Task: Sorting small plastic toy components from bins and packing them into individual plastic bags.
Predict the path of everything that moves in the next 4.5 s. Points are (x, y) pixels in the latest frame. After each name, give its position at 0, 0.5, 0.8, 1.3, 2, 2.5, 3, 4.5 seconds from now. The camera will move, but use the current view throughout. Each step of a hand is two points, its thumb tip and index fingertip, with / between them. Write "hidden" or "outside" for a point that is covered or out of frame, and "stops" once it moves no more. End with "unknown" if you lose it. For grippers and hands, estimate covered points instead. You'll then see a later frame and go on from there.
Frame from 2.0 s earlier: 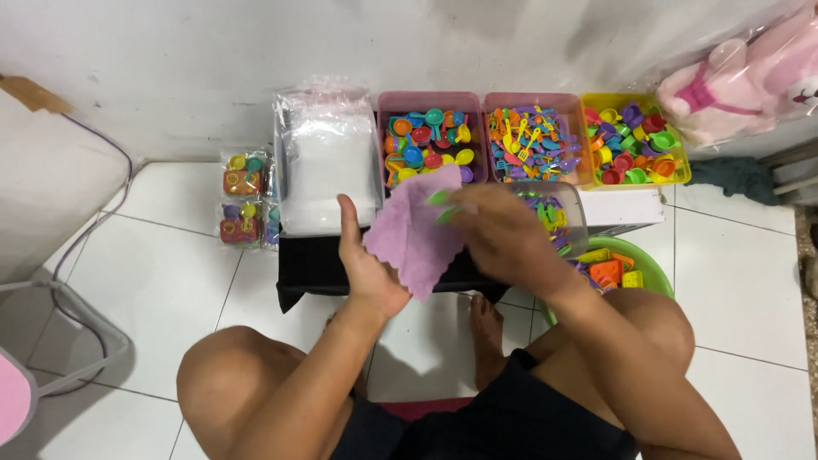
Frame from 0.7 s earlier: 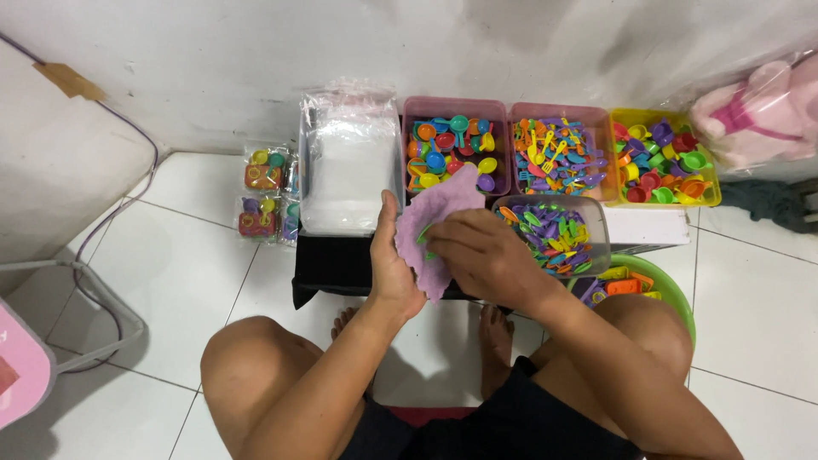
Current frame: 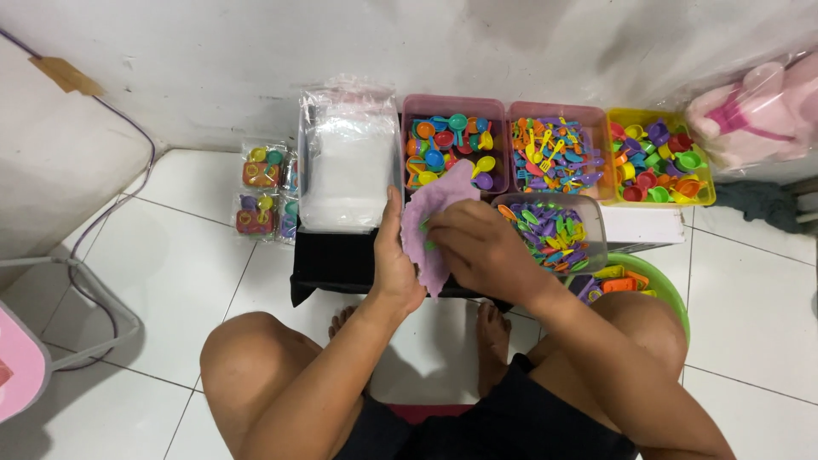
purple cloth: (432, 220) (433, 228) (390, 185) (416, 200) (419, 216) (369, 211) (392, 213) (422, 233)
green toy utensils: (427, 234) (434, 214) (468, 186) (468, 227) (474, 232) stops
left hand: (388, 180)/(445, 183) (406, 178)/(449, 174) (318, 167)/(369, 143) (372, 192)/(398, 178) (410, 187)/(437, 182) (329, 201)/(351, 200) (341, 211)/(364, 214) (348, 235)/(372, 248)
right hand: (437, 238)/(428, 240) (447, 217)/(441, 215) (486, 193)/(480, 196) (463, 226)/(488, 191) (508, 209)/(500, 200) (571, 231)/(569, 225) (576, 210)/(573, 204) (447, 220)/(436, 221)

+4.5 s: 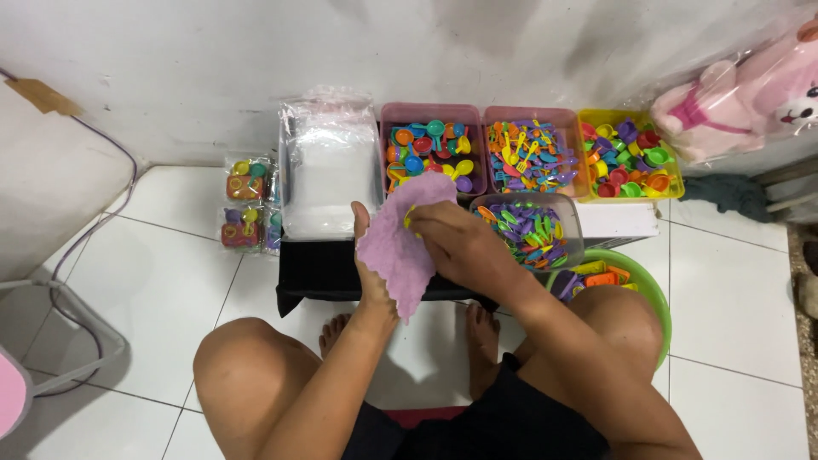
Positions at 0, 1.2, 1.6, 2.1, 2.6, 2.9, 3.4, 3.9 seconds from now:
purple cloth: (403, 243) (400, 254) (403, 249) (397, 252) (361, 240) (363, 237) (414, 217) (422, 215)
yellow toy utensils: (410, 220) (409, 230) (409, 231) (414, 216) (427, 242) (429, 241) (431, 239) (434, 236)
left hand: (329, 247)/(353, 260) (357, 197)/(398, 220) (359, 195)/(408, 204) (361, 184)/(417, 195) (312, 210)/(370, 193) (297, 220)/(354, 190) (377, 217)/(340, 183) (395, 228)/(395, 210)
right hand: (421, 230)/(410, 231) (414, 232)/(411, 235) (417, 234)/(412, 236) (419, 223)/(415, 223) (435, 239)/(440, 241) (447, 196)/(403, 228) (455, 202)/(473, 166) (452, 222)/(458, 215)

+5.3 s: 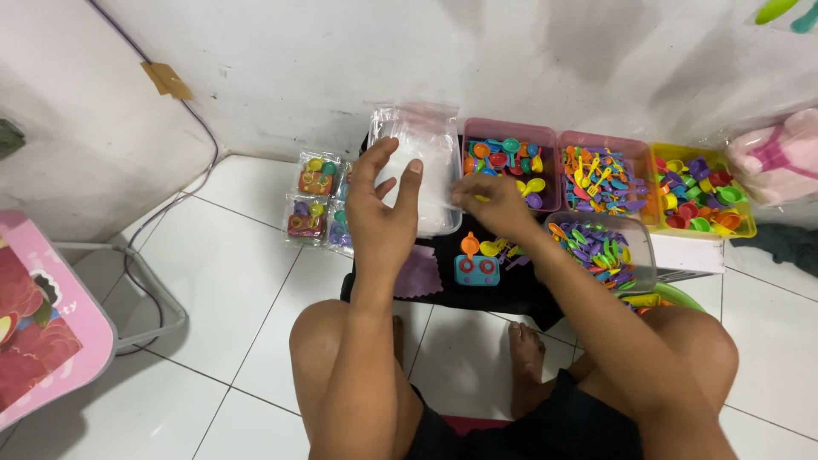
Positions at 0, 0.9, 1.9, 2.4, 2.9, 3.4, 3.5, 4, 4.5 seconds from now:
clear plastic bag: (428, 179) (521, 177) (517, 211) (518, 215) (509, 211) (518, 212) (517, 210) (513, 203) (525, 182)
left hand: (418, 164)/(398, 145) (495, 197)/(501, 182) (488, 183)/(483, 180) (448, 166)/(441, 154) (451, 170)/(437, 168) (512, 199)/(510, 194) (501, 193)/(494, 187) (498, 190)/(480, 187) (518, 187)/(506, 219)
right hand: (452, 199)/(452, 191) (576, 158)/(560, 137) (553, 228)/(540, 190) (559, 219)/(553, 190) (556, 224)/(548, 203) (544, 218)/(538, 192) (538, 221)/(531, 192) (537, 209)/(536, 195) (561, 188)/(560, 181)

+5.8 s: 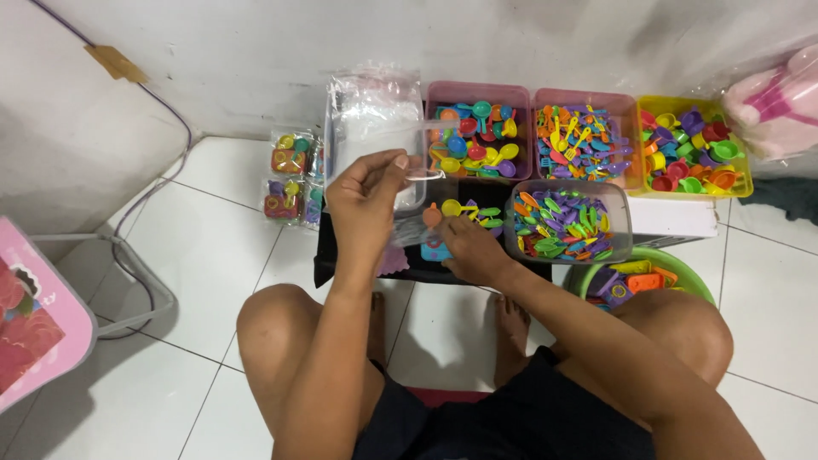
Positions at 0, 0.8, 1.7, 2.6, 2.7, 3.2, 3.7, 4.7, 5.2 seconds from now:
clear plastic bag: (415, 179) (462, 208) (489, 231) (498, 236) (498, 236) (499, 235) (498, 234) (494, 221) (492, 207)
blue toy stove: (437, 247) (520, 171) (509, 181) (515, 204) (515, 204) (526, 198) (516, 206) (497, 209) (493, 202)
left hand: (407, 159)/(405, 152) (460, 194)/(458, 188) (493, 218)/(490, 204) (503, 226)/(500, 218) (503, 225)/(501, 218) (503, 218)/(504, 214) (505, 213)/(507, 207) (507, 226)/(501, 203) (504, 212)/(493, 184)
right hand: (444, 262)/(442, 231) (513, 169)/(516, 138) (509, 194)/(502, 166) (520, 186)/(508, 166) (522, 185)/(509, 167) (535, 173)/(523, 156) (523, 184)/(506, 172) (505, 194)/(507, 175) (514, 188)/(511, 174)

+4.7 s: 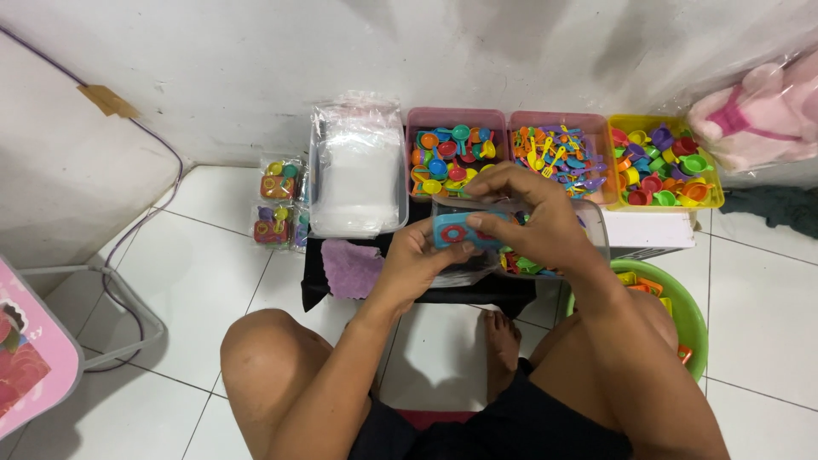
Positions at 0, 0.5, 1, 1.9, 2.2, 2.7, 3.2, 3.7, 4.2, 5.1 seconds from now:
yellow toy utensils: (451, 232) (451, 232) (451, 232) (451, 232) (451, 232) (451, 232) (451, 232) (451, 232) (459, 214) (478, 169)
clear plastic bag: (465, 243) (463, 230) (477, 224) (496, 205) (498, 165) (493, 171) (483, 153) (450, 153) (410, 130) (450, 142)
blue toy stove: (468, 231) (463, 224) (474, 220) (502, 207) (494, 171) (495, 166) (481, 183) (436, 191) (399, 181) (439, 201)
left hand: (479, 247)/(473, 224) (474, 234)/(464, 207) (474, 220)/(474, 198) (499, 258)/(478, 170) (492, 203)/(491, 175) (473, 231)/(477, 189) (471, 203)/(468, 165) (428, 148)/(429, 139) (387, 144)/(389, 136) (421, 153)/(425, 148)
right hand: (473, 217)/(474, 199) (483, 210)/(479, 197) (497, 204)/(495, 196) (529, 164)/(530, 164) (508, 145)/(513, 128) (506, 131)/(515, 125) (512, 126)/(513, 124) (489, 145)/(495, 118) (458, 254)/(450, 241) (474, 186)/(475, 159)

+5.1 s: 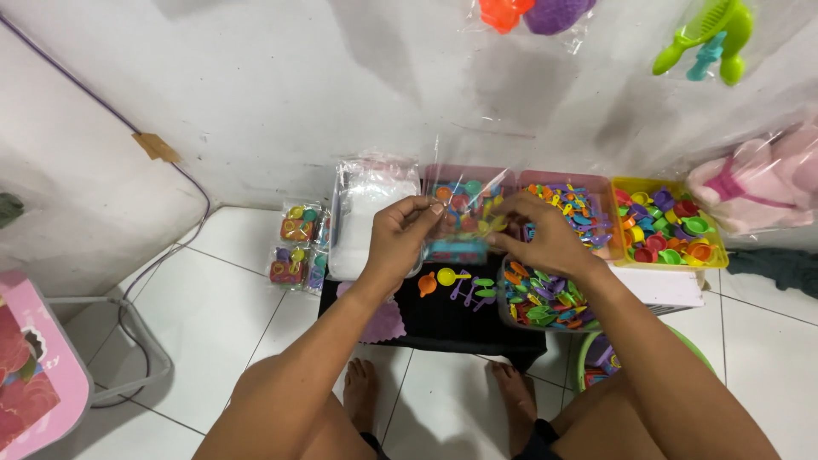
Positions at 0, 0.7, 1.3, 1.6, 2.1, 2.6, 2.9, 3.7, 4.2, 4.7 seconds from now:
yellow toy utensils: (493, 224) (489, 206) (504, 199) (481, 229) (505, 223) (487, 229) (487, 219) (504, 214) (503, 209) (515, 210)
clear plastic bag: (469, 198) (484, 218) (509, 192) (481, 223) (479, 212) (492, 232) (483, 246) (490, 245) (493, 242) (497, 257)
blue toy stove: (458, 252) (485, 254) (483, 260) (479, 246) (454, 226) (491, 276) (466, 286) (465, 285) (482, 273) (490, 298)
left hand: (443, 207)/(447, 203) (481, 240)/(474, 207) (480, 246)/(478, 233) (471, 215)/(477, 195) (460, 211)/(459, 207) (491, 233)/(488, 216) (483, 224)/(481, 212) (488, 230)/(484, 223) (492, 267)/(471, 205) (483, 294)/(500, 281)
right hand: (490, 239)/(491, 214) (505, 206)/(498, 201) (520, 197)/(518, 193) (497, 228)/(494, 229) (491, 217)/(505, 214) (497, 212)/(491, 209) (507, 214)/(498, 209) (521, 202)/(518, 200) (523, 202)/(531, 201) (534, 208)/(541, 208)

